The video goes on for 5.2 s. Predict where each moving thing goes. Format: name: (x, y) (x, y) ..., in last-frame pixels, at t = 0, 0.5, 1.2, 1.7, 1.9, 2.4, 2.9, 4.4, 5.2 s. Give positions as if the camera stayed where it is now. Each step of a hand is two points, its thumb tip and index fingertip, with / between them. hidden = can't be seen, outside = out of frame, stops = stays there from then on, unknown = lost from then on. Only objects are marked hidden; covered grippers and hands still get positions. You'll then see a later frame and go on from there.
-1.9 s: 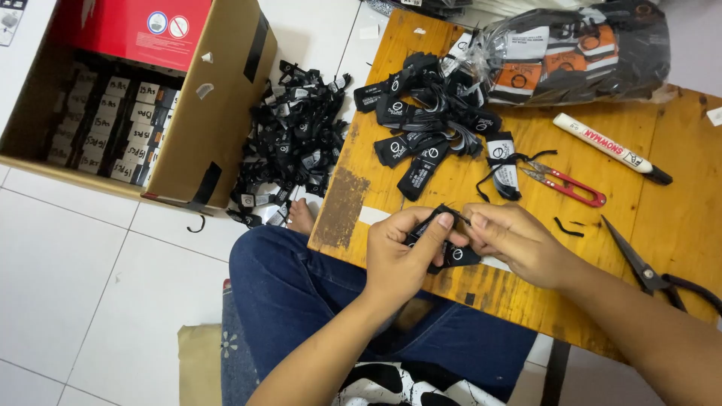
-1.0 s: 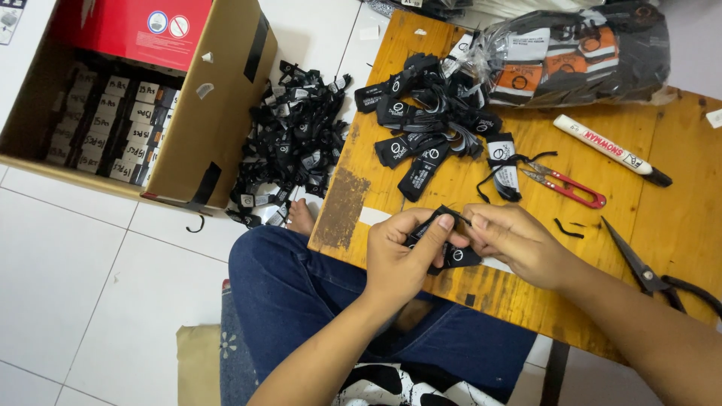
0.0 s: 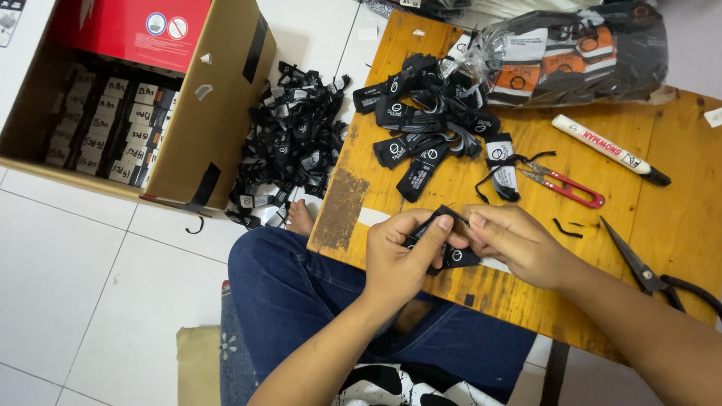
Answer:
left hand: (452, 216)/(457, 232) (450, 217)/(456, 229) (450, 217)/(455, 229) (451, 217)/(456, 229) (451, 217)/(456, 229) (452, 218)/(457, 230) (448, 216)/(455, 225) (433, 211)/(433, 210) (427, 208)/(440, 218)

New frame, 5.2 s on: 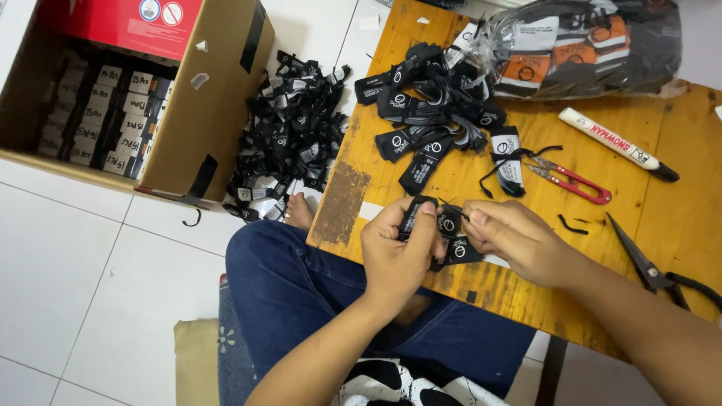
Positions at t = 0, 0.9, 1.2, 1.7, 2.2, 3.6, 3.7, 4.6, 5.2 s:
red thread snips: (572, 180) (572, 180) (572, 180) (572, 180) (572, 180) (587, 185) (578, 177) (488, 227) (467, 210)
white-handled thread snips: (461, 214) (461, 215) (462, 215) (462, 217) (464, 217) (592, 152) stops
left hand: (432, 203)/(444, 213) (439, 206)/(448, 212) (441, 207)/(449, 213) (439, 208)/(450, 212) (439, 206)/(448, 212) (426, 202)/(446, 215) (434, 207)/(442, 197) (431, 208)/(435, 210) (441, 213)/(444, 218)
right hand: (473, 204)/(488, 246) (473, 204)/(488, 249) (471, 206)/(488, 248) (474, 208)/(489, 249) (474, 209)/(490, 248) (576, 197)/(604, 215) (584, 192)/(577, 208) (460, 239)/(469, 225) (481, 195)/(464, 232)

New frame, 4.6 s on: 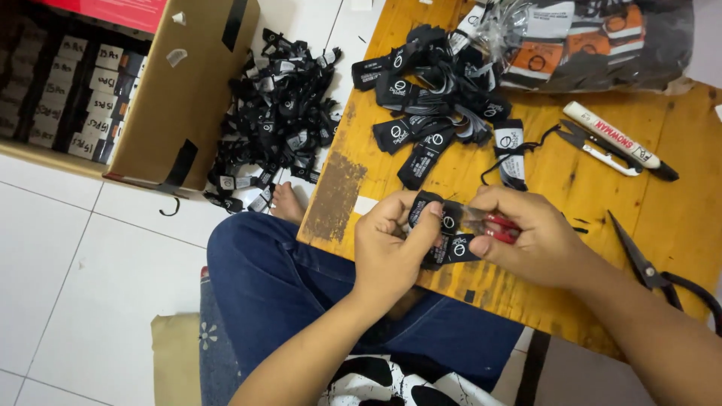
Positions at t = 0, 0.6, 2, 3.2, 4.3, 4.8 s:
small stack of black fabric labels: (430, 213) (432, 218) (436, 215) (441, 217) stops
red thread snips: (494, 226) (474, 208) hidden hidden hidden hidden
left hand: (436, 206)/(440, 208) (448, 211)/(450, 216) (448, 215)/(454, 212) (455, 218)/(460, 217) (457, 222)/(463, 224) (458, 224)/(464, 225)
right hand: (465, 239)/(475, 223) (491, 192)/(470, 231) (471, 199)/(489, 249) (473, 198)/(495, 251) stops

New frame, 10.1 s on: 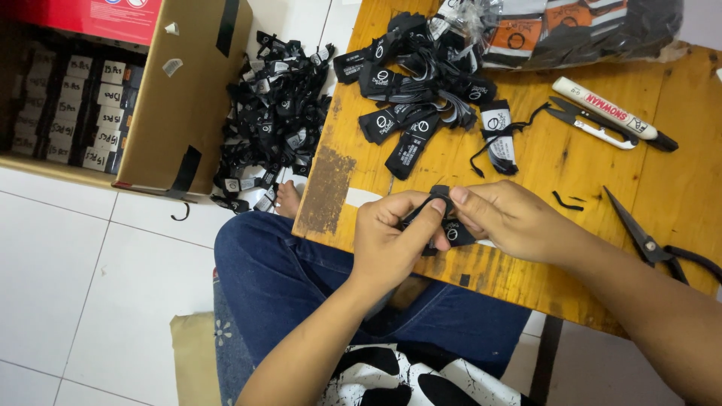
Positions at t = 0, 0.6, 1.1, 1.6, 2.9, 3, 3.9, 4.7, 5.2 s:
left hand: (442, 203)/(449, 216) (445, 205)/(453, 218) (445, 205)/(454, 221) (447, 208)/(456, 222) (441, 212)/(452, 227) (442, 210)/(452, 228) (437, 203)/(451, 214) (437, 206)/(437, 209) (436, 205)/(439, 207)

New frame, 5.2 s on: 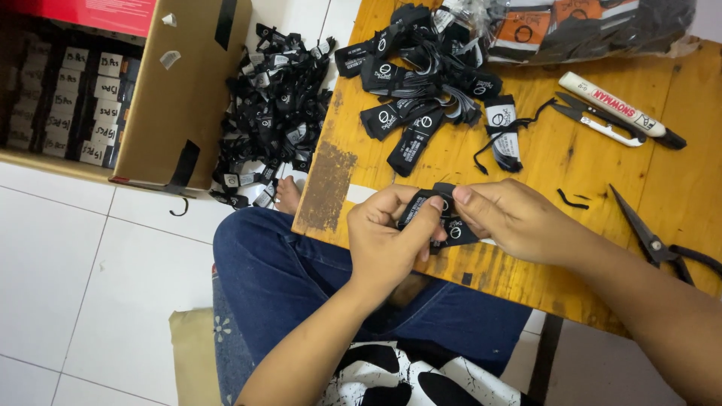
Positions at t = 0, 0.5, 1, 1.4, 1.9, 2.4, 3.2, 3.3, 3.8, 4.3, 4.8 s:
small stack of black fabric labels: (425, 205) (426, 206) (426, 206) (425, 206) (425, 207) (427, 202) (394, 200) (381, 197) (359, 198) (470, 193) (509, 198)
red thread snips: hidden hidden hidden hidden hidden hidden (496, 160) (498, 157) (521, 165) (550, 168) (580, 155)
left hand: (439, 202)/(441, 205) (437, 204)/(440, 206) (439, 204)/(442, 206) (440, 205)/(441, 207) (440, 206)/(442, 208) (434, 200)/(438, 204) (383, 190)/(399, 188) (378, 188)/(383, 193) (359, 189)/(356, 171) (458, 188)/(456, 179) (482, 205)/(482, 203)
right hand: (457, 184)/(488, 234) (456, 184)/(492, 237) (457, 183)/(491, 235) (458, 180)/(490, 233) (457, 183)/(491, 233) (464, 176)/(489, 228) (487, 170)/(499, 145) (491, 169)/(503, 143) (492, 173)/(501, 173) (487, 209)/(546, 194) (529, 191)/(574, 178)

